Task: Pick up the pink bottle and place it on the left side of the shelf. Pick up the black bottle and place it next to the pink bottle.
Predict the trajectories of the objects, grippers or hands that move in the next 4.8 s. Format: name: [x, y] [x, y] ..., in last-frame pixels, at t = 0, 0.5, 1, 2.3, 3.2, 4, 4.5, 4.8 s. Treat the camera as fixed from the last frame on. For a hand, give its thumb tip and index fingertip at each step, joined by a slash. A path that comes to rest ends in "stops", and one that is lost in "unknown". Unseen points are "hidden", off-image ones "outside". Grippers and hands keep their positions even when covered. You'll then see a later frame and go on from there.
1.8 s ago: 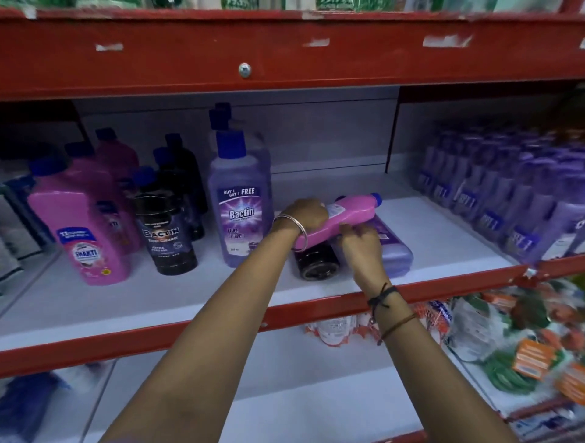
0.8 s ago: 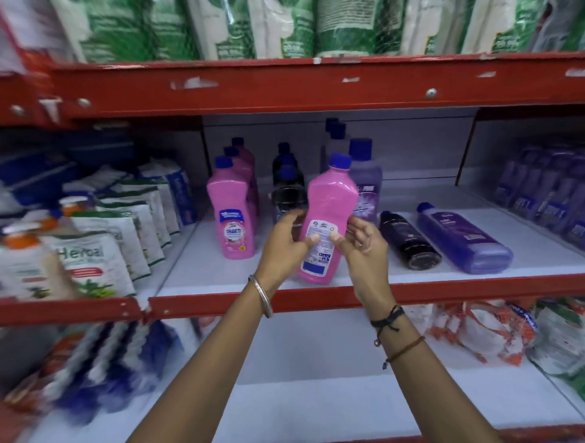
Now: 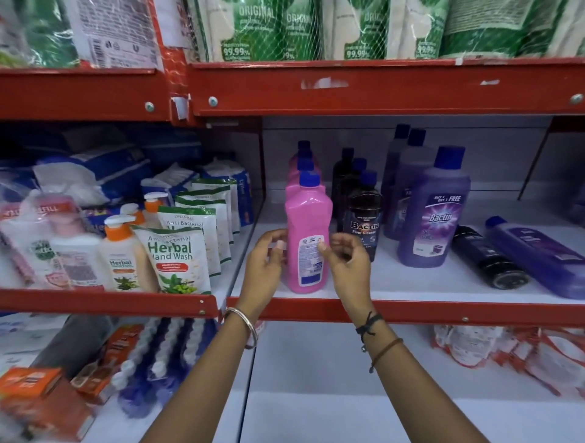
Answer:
black bottle with blue cap: [487, 258] [487, 258] [487, 258] [485, 256] [390, 239] [374, 244] stops
left hand: [285, 241]/[290, 231] [311, 260]/[292, 228] [293, 256]/[284, 232] [492, 257]/[472, 251] [381, 274]/[375, 234] [374, 267]/[353, 239] [363, 269]/[353, 236] [373, 263]/[361, 238]
right hand: [320, 244]/[330, 237] [316, 248]/[310, 240] [321, 245]/[319, 236] [501, 252]/[505, 255] [403, 253]/[411, 236] [395, 250]/[385, 248] [390, 253]/[384, 244] [402, 254]/[398, 248]

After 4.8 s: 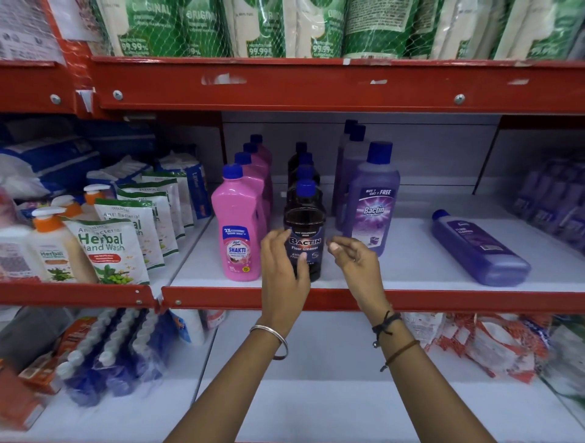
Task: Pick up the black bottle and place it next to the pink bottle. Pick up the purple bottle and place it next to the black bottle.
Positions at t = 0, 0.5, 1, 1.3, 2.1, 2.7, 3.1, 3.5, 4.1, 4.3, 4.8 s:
purple bottle with blue cap: [480, 248] [480, 248] [476, 246] [477, 223] [381, 222] [381, 223] [385, 221] [387, 224] [391, 228] stops
left hand: [300, 253]/[289, 230] [442, 237]/[436, 231] [496, 246]/[452, 234] [478, 235]/[447, 217] [370, 247]/[357, 218] [390, 253]/[357, 216] [372, 238]/[361, 213] [371, 235]/[368, 207] [379, 253]/[371, 223] [319, 253]/[311, 223] [297, 239]/[294, 210]
right hand: [331, 245]/[329, 239] [487, 240]/[479, 235] [487, 235]/[490, 253] [493, 235]/[496, 227] [388, 248]/[405, 228] [396, 242]/[390, 235] [409, 236]/[401, 236] [431, 238]/[406, 229] [440, 247]/[413, 236] [449, 265]/[427, 242] [344, 239]/[331, 224]

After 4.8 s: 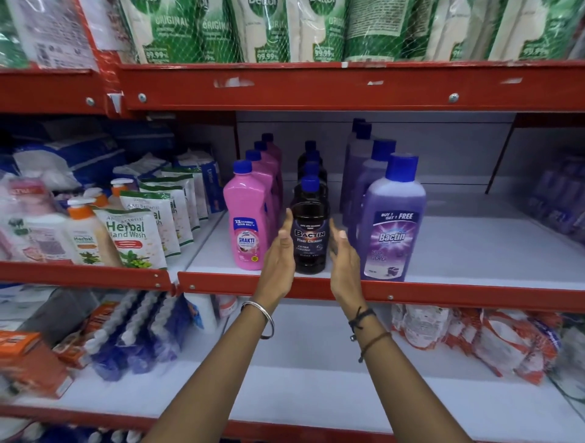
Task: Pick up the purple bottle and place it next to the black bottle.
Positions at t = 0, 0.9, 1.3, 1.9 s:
left hand: [291, 229]/[292, 204] [201, 222]/[209, 203] [192, 224]/[214, 200] [184, 239]/[200, 213]
right hand: [338, 232]/[328, 218] [265, 246]/[264, 225] [256, 235]/[254, 216] [252, 246]/[257, 229]

